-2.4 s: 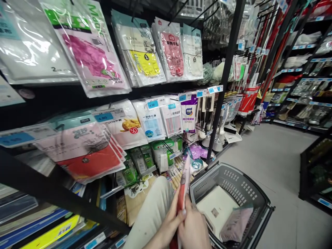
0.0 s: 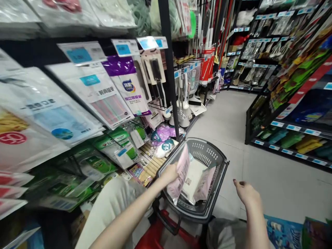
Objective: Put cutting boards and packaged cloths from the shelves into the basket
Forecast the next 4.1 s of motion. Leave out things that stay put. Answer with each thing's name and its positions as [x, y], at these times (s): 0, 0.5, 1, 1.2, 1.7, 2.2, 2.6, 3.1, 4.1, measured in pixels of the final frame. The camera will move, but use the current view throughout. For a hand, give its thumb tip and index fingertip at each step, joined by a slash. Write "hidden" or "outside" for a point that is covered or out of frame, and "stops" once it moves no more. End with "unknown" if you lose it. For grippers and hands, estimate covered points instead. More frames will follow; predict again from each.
pink and red tablecloth pack: [179, 173] [201, 175] [201, 174] [197, 172] [204, 177] [202, 176] [204, 173] [191, 165] [185, 165]
pink and red tablecloth pack: [204, 185] [204, 185] [204, 185] [204, 185] [209, 183] [209, 178] [207, 176] [192, 164] [187, 162]
left hand: [178, 175]/[179, 165] [210, 187]/[206, 180] [206, 180]/[208, 175] [203, 180]/[205, 176] [213, 183]/[205, 180] [208, 183]/[206, 179] [205, 179]/[204, 172] [190, 167]/[190, 160] [183, 167]/[186, 161]
right hand: [236, 179]/[240, 184] [237, 184]/[240, 189] [230, 186]/[231, 186] [227, 186]/[229, 185] [225, 185]/[227, 184] [226, 185]/[227, 183] [226, 185]/[226, 183] [226, 185]/[227, 183] [223, 185]/[224, 183]

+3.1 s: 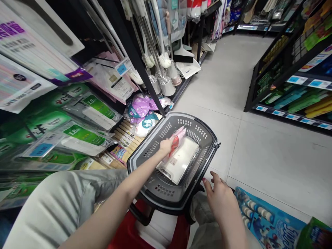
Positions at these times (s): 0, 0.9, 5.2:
left hand: [173, 147]/[173, 138] [166, 147]/[169, 139] outside/[104, 235]
right hand: [207, 179]/[211, 173] [204, 178]/[207, 172] [170, 216]/[178, 178]

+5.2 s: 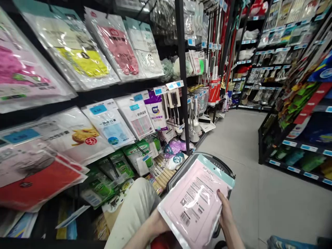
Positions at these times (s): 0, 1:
left hand: [172, 198]/[181, 202] [178, 224]/[185, 212]

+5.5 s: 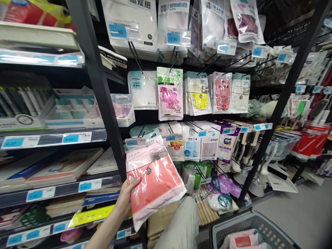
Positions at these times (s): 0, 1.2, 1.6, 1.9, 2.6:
pink and red tablecloth pack: [153, 180] outside outside outside outside
left hand: [143, 178]/[142, 174] outside outside outside outside

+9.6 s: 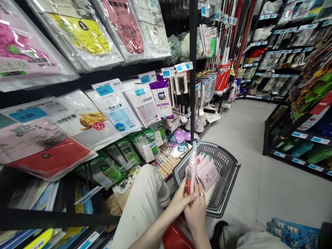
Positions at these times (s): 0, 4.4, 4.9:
pink and red tablecloth pack: [41, 147] [12, 196] [42, 212]
left hand: [196, 193]/[193, 176] outside outside/[20, 216]

